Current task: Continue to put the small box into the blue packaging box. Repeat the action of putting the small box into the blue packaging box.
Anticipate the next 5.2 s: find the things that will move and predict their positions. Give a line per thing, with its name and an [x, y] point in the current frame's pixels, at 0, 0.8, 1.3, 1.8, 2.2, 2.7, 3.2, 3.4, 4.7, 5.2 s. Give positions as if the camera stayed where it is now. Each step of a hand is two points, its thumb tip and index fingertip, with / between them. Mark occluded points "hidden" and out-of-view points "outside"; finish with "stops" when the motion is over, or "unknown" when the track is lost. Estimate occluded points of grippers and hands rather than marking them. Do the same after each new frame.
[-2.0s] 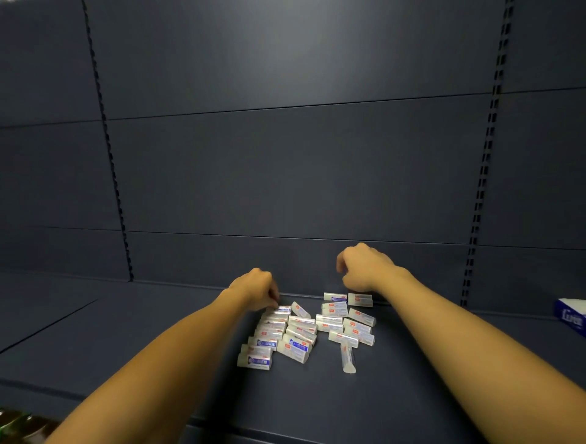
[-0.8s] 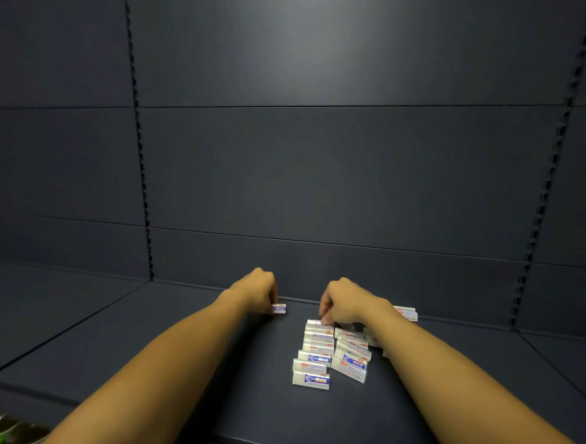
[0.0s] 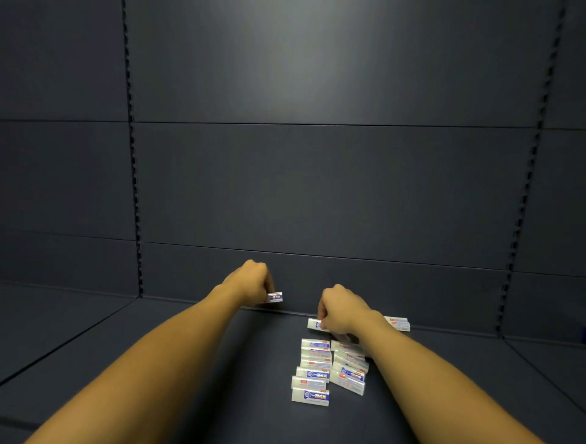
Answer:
small white box with blue label: [274, 298] [418, 319] [558, 360] outside outside outside outside outside outside outside
small white box with blue label: [316, 325] [489, 341] outside outside outside outside outside outside outside outside
left hand: [262, 298]/[268, 298] [399, 312]/[408, 314] [532, 353]/[537, 352] outside outside outside outside outside outside outside
right hand: [324, 322]/[323, 320] [510, 345]/[509, 336] outside outside outside outside outside outside outside outside

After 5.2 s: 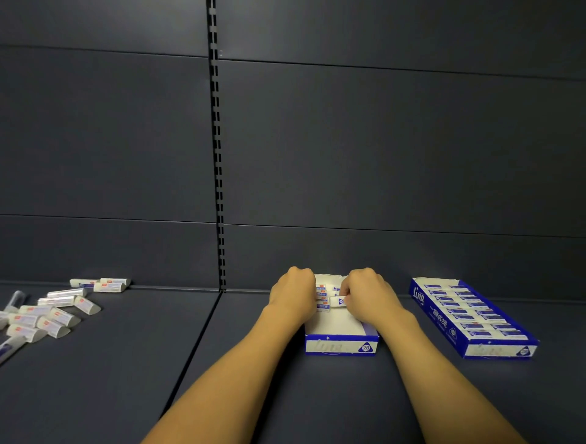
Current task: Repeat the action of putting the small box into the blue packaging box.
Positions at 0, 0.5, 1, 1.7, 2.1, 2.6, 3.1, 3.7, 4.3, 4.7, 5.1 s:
small white box with blue label: [16, 299] [16, 299] [16, 299] [16, 299] [16, 299] [16, 299] [16, 299] [16, 299] [16, 299] [14, 301] [4, 302]
left hand: [314, 298]/[308, 287] [316, 298]/[308, 285] [309, 293]/[308, 285] [226, 290]/[229, 282] [95, 307]/[109, 296] outside outside outside outside outside outside
right hand: [343, 295]/[342, 289] [341, 300]/[341, 295] [343, 301]/[343, 295] [308, 291]/[304, 276] [240, 306]/[240, 300] [66, 349]/[68, 341] outside [3, 285]/[0, 283] [24, 297]/[8, 304] [12, 298]/[27, 296] outside/[21, 297]

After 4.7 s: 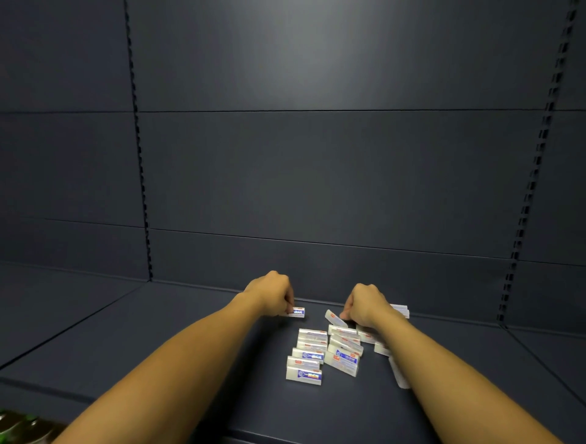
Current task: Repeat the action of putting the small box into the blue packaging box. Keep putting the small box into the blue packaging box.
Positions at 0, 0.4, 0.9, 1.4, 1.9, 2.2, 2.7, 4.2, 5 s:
small white box with blue label: [296, 312] [290, 312] [291, 300] [350, 296] [453, 329] [550, 356] outside outside outside
small white box with blue label: [335, 319] [326, 319] [332, 307] [393, 309] [513, 356] outside outside outside outside
left hand: [287, 308]/[289, 307] [281, 308]/[283, 307] [283, 297]/[284, 296] [340, 289]/[343, 289] [439, 320]/[442, 322] [534, 348]/[533, 348] outside outside outside
right hand: [340, 317]/[347, 316] [330, 323]/[338, 316] [334, 317]/[334, 305] [394, 324]/[397, 313] [519, 367]/[523, 358] outside outside outside outside

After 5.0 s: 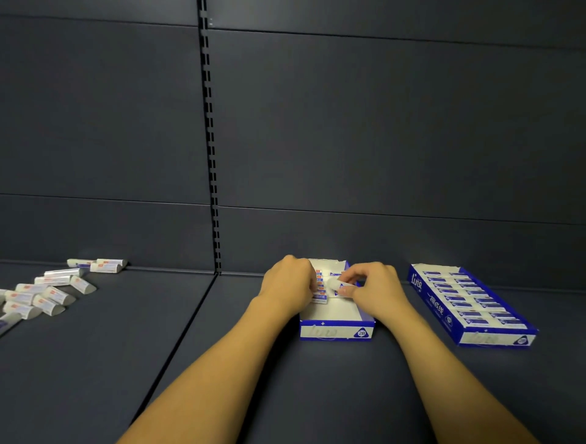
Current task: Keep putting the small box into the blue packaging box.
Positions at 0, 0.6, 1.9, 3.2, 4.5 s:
small white box with blue label: [336, 286] [340, 292] [336, 300] hidden hidden
left hand: [310, 287]/[313, 285] [311, 289]/[308, 280] [312, 285]/[308, 278] [87, 286]/[97, 281] outside
right hand: [337, 287]/[341, 278] [339, 293]/[341, 281] [336, 300]/[341, 289] [238, 291]/[238, 284] outside/[7, 275]

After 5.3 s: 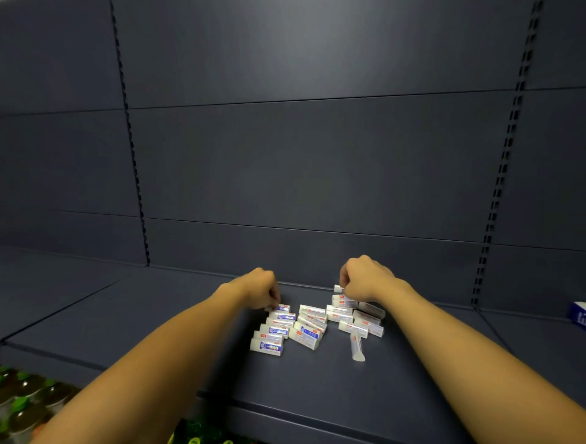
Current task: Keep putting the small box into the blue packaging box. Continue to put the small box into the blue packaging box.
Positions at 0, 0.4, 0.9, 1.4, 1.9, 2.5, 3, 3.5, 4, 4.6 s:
small white box with blue label: [283, 308] [282, 306] [277, 304] [277, 303] [274, 274] [333, 274] [429, 310] outside outside outside
small white box with blue label: [312, 310] [312, 310] [310, 311] [309, 309] [307, 280] [364, 283] [484, 331] outside outside outside
left hand: [271, 302]/[273, 306] [275, 303]/[279, 300] [269, 302]/[272, 301] [271, 303]/[273, 300] [264, 276]/[269, 275] [324, 274]/[327, 272] [412, 309]/[418, 308] [569, 357]/[579, 358] outside outside
right hand: [351, 288]/[342, 288] [330, 303]/[325, 304] [318, 309]/[316, 310] [319, 316]/[316, 311] [315, 285]/[311, 280] [375, 294]/[370, 288] [498, 341]/[489, 333] outside outside outside

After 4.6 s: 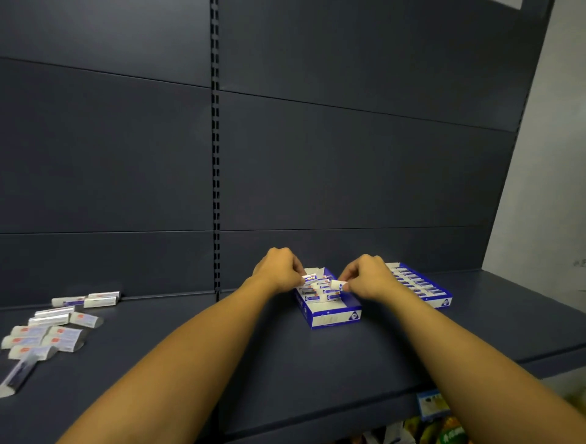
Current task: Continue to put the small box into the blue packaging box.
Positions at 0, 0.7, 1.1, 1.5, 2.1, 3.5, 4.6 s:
small white box with blue label: [309, 278] [320, 291] [320, 298] [319, 299] [320, 302] [320, 303] hidden
small white box with blue label: [338, 286] [330, 283] [329, 290] [331, 296] [332, 301] [342, 301] hidden
left hand: [301, 280]/[302, 278] [309, 294]/[309, 290] [308, 301]/[309, 297] [307, 300]/[307, 293] [309, 299]/[307, 292] [234, 287]/[233, 291] outside
right hand: [342, 288]/[338, 284] [334, 286]/[331, 280] [332, 291]/[330, 287] [333, 296]/[331, 291] [332, 298]/[332, 293] [327, 274]/[324, 270] [155, 326]/[148, 322]

